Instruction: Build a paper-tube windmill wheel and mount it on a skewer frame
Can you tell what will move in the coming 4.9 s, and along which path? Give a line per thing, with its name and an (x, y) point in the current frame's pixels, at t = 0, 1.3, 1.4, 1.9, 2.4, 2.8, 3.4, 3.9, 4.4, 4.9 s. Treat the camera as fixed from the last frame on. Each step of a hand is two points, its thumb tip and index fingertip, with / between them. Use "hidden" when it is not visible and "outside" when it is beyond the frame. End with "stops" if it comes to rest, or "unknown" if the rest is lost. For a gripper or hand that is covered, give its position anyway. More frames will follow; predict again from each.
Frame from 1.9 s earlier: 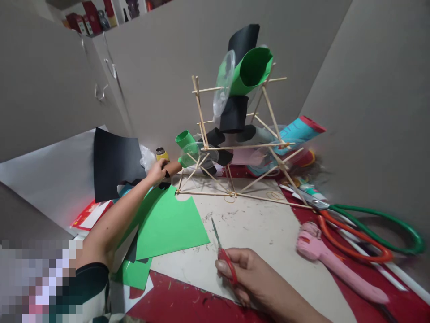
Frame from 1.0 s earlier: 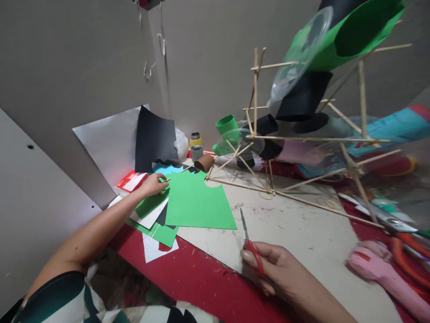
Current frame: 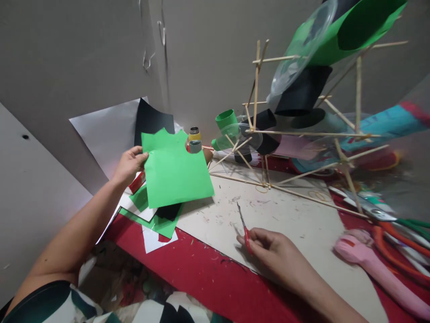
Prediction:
small red-handled scissors: (245, 231) (261, 220) (262, 220) (262, 221) (260, 213) (278, 216) (264, 212) stops
large green paper sheet with scalloped edge: (177, 172) (214, 238) stops
small green paper rectangle: (140, 198) (158, 186) (158, 187) (160, 187) (160, 171) (227, 190) (256, 204) (289, 222) (279, 231) (266, 219)
left hand: (151, 154)/(149, 153) (159, 202)/(147, 191) (159, 202)/(147, 192) (142, 209)/(150, 200) (137, 180)/(143, 180) (203, 202)/(206, 191) (239, 217)/(239, 205) (241, 213)/(239, 194) (254, 254)/(264, 243) (247, 225)/(234, 234)

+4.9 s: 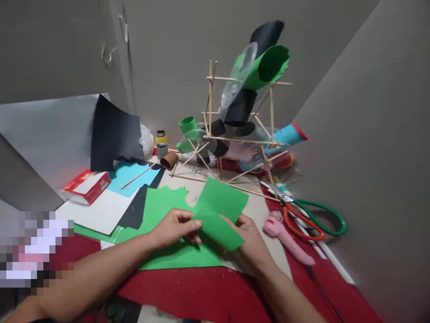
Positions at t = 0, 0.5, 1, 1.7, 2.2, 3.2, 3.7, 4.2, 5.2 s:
small green paper rectangle: (218, 216) (216, 211) (211, 210) (202, 226) (202, 218) (209, 216) (211, 216) (203, 204) (214, 212)
left hand: (205, 224)/(196, 233) (196, 215)/(188, 217) (197, 216)/(190, 221) (194, 212)/(198, 218) (188, 211)/(187, 220) (191, 210)/(185, 213) (198, 214)/(188, 213) (195, 204)/(183, 206) (198, 209)/(190, 214)
right hand: (216, 215)/(213, 214) (224, 212)/(230, 231) (217, 217)/(216, 222) (221, 229)/(208, 216) (218, 224)/(209, 212) (226, 215)/(215, 202) (225, 215)/(212, 201) (224, 206)/(221, 192) (231, 205)/(225, 199)

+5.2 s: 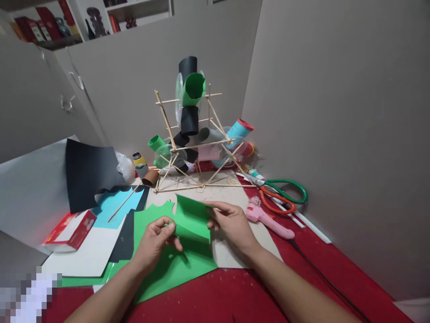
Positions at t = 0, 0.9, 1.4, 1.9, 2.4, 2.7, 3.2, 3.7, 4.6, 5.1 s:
small green paper rectangle: (193, 221) (187, 219) (189, 225) (184, 221) (180, 217) (184, 218) (186, 219) (185, 221) (188, 226) (189, 226)
left hand: (176, 223)/(173, 230) (173, 219)/(166, 224) (179, 221)/(171, 218) unknown
right hand: (206, 209)/(201, 204) (208, 216)/(194, 211) (206, 217)/(193, 215) (209, 222)/(196, 212) (197, 227)/(196, 231) (197, 219)/(195, 221) (197, 219)/(198, 220) (195, 219)/(196, 224) (198, 220)/(201, 228) (199, 221)/(202, 230)

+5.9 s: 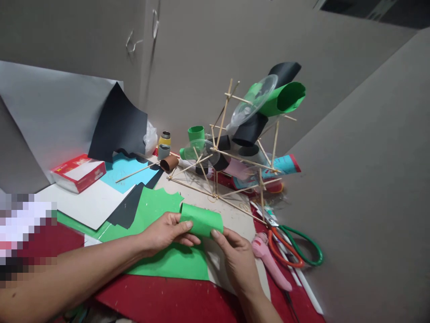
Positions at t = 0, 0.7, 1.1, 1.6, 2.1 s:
small green paper rectangle: (201, 221) (211, 218) (211, 218) (201, 224) (201, 224)
left hand: (199, 223)/(202, 232) (190, 212)/(192, 211) (188, 208)/(188, 206) (199, 225)/(199, 237) (200, 224)/(197, 239)
right hand: (212, 232)/(208, 227) (227, 221)/(224, 218) (226, 222)/(221, 221) (210, 233)/(208, 230) (209, 234)/(205, 235)

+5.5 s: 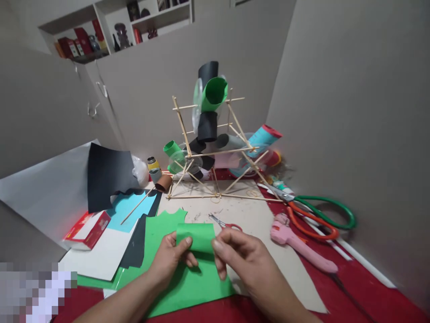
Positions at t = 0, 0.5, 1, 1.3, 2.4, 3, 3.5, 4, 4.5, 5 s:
small green paper rectangle: (196, 238) (181, 225) (184, 225) (187, 227) (190, 227) stops
left hand: (194, 235)/(193, 243) (181, 225)/(174, 231) (184, 227)/(176, 234) (187, 229)/(182, 235) (189, 232)/(185, 239) (189, 231)/(182, 237) (191, 231)/(181, 236) (190, 230)/(184, 235) (187, 228)/(179, 228) (181, 226)/(172, 225)
right hand: (213, 243)/(219, 264) (202, 227)/(204, 234) (199, 231)/(202, 236) (199, 231)/(207, 243) (203, 227)/(203, 238) (202, 229)/(201, 240) (206, 224)/(207, 238) (202, 231)/(203, 240) (204, 230)/(201, 234) (216, 220)/(209, 227)

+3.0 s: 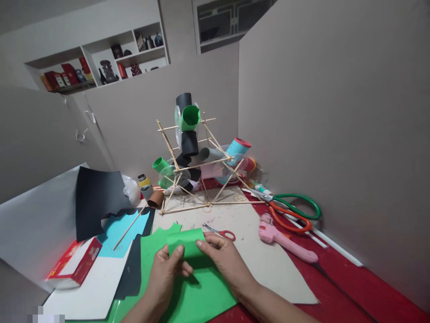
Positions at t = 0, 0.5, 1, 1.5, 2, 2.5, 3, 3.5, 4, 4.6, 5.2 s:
small green paper rectangle: (185, 243) (188, 242) (188, 243) (190, 243) (187, 244) (190, 245) (193, 246) (194, 244) (195, 247) (193, 251) (190, 247)
left hand: (185, 245)/(179, 254) (186, 244)/(177, 252) (185, 244)/(181, 251) (182, 242)/(175, 245) (177, 241)/(168, 242) (181, 244)/(175, 243) (178, 242)/(177, 246) (168, 237)/(174, 239) (174, 244)/(181, 256) (179, 247)/(178, 255) (182, 246)/(179, 253)
right hand: (196, 240)/(197, 252) (199, 235)/(202, 249) (197, 243)/(199, 253) (198, 241)/(196, 246) (208, 230)/(203, 238) (197, 246)/(195, 245) (198, 245)/(196, 243) (201, 239)/(201, 239) (200, 245)/(200, 245) (198, 251)/(200, 250) (196, 246)/(194, 246)

